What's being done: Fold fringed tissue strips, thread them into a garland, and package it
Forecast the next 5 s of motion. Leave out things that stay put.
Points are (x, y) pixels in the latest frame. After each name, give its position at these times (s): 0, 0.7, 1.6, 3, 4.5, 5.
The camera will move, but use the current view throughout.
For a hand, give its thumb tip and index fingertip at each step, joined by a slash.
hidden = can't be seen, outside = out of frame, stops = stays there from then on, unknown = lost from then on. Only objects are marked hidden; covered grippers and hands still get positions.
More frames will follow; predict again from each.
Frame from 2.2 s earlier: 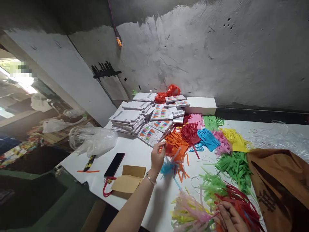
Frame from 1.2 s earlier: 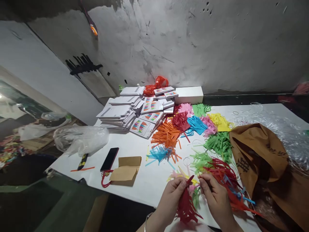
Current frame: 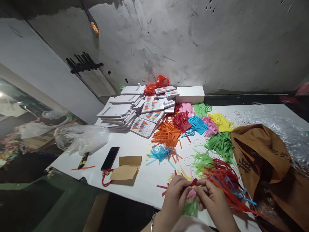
multicolored tassel garland on white ribbon: (210, 184) (202, 180) (208, 181) (210, 184) (208, 184) (207, 181)
dark red fringed tissue strip: (188, 185) (187, 194) hidden hidden hidden hidden
blue fringed tissue strip: (159, 153) (159, 153) (179, 194) (188, 203) (189, 198) (188, 188)
left hand: (189, 187)/(193, 186) (187, 182)/(190, 182) (186, 186)/(187, 191) (193, 190)/(194, 192) (191, 192)/(194, 193) (188, 191)/(193, 190)
right hand: (195, 184)/(194, 186) (214, 169)/(213, 172) (189, 177)/(186, 180) (199, 196)/(195, 196) (197, 192)/(197, 201) (193, 186)/(192, 182)

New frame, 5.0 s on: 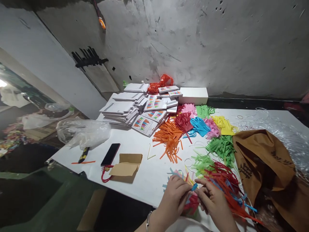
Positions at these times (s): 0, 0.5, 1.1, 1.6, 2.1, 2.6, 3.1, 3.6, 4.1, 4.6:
multicolored tassel garland on white ribbon: (210, 184) (208, 181) (197, 177) (203, 178) (209, 179) (216, 181) (216, 188) (217, 190) (216, 190) (212, 186)
blue fringed tissue strip: (191, 190) (188, 190) (177, 182) hidden hidden hidden hidden hidden hidden hidden
orange fringed tissue strip: (172, 149) (172, 149) (172, 149) (172, 149) (180, 151) (196, 193) (199, 218) (200, 225) (200, 226) (200, 211)
left hand: (190, 193)/(195, 192) (189, 189)/(194, 189) (183, 165)/(185, 165) (175, 138)/(173, 138) (182, 147)/(182, 148) (199, 182)/(198, 173) (197, 194)/(195, 189) (199, 198)/(197, 194) (198, 197)/(196, 194) (196, 200)/(197, 200)
right hand: (195, 188)/(193, 184) (192, 183)/(191, 185) (220, 169)/(220, 169) unknown

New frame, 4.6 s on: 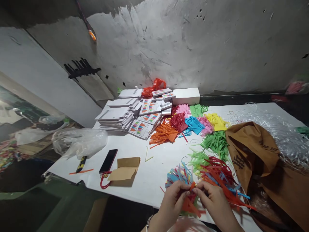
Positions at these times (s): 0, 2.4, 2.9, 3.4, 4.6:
multicolored tassel garland on white ribbon: (203, 177) (165, 172) (161, 172) (162, 170) (159, 172)
left hand: (188, 192)/(190, 192) (132, 150)/(131, 151) (110, 154)/(114, 156) (138, 152)/(140, 155) (130, 160)/(132, 163)

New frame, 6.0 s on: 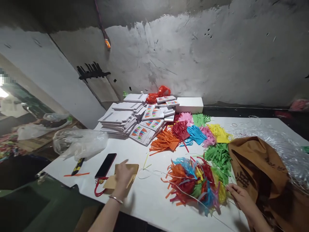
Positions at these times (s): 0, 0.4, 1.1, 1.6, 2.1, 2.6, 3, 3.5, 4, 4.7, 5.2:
multicolored tassel garland on white ribbon: (196, 182) (197, 184) (196, 183) (196, 181) (194, 184) (196, 188) (198, 190) (196, 195) (201, 206) (185, 200) (167, 184)
left hand: (140, 167)/(137, 161) (184, 181)/(186, 182) (175, 170)/(175, 172) (170, 170)/(170, 176) (195, 201)/(196, 203) (200, 210)/(204, 210) (176, 177)/(180, 179) (203, 213)/(200, 216) (200, 199)/(197, 200) (189, 183)/(192, 187) (177, 172)/(179, 176)
right hand: (227, 185)/(228, 192) (231, 190)/(230, 197) (236, 183)/(235, 190) (236, 173)/(236, 176) (193, 187)/(192, 194) (206, 207)/(203, 214) (186, 206)/(187, 205) (199, 217)/(198, 222) (231, 206)/(238, 229) (260, 189)/(268, 207) (229, 187)/(227, 176)

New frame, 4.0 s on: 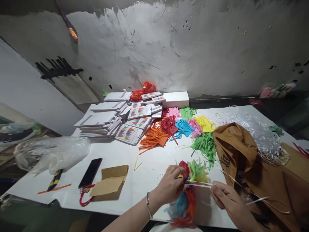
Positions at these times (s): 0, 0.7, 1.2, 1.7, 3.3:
multicolored tassel garland on white ribbon: (187, 192) (173, 190) (155, 179) (159, 179) (176, 184)
left hand: (187, 186)/(184, 187) (176, 174)/(179, 177) (164, 166)/(166, 170) (171, 179)/(175, 179) (181, 183)/(181, 172)
right hand: (211, 185)/(218, 203) (234, 166)/(241, 180) (210, 169)/(209, 160) (183, 177)/(183, 183) (191, 175)/(193, 158)

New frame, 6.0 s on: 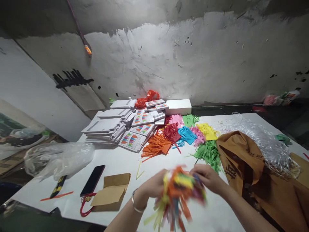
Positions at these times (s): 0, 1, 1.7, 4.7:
multicolored tassel garland on white ribbon: (178, 192) (190, 192) (191, 200) hidden
right hand: (189, 181)/(189, 188) (193, 174)/(192, 177) (185, 195)/(193, 202) outside

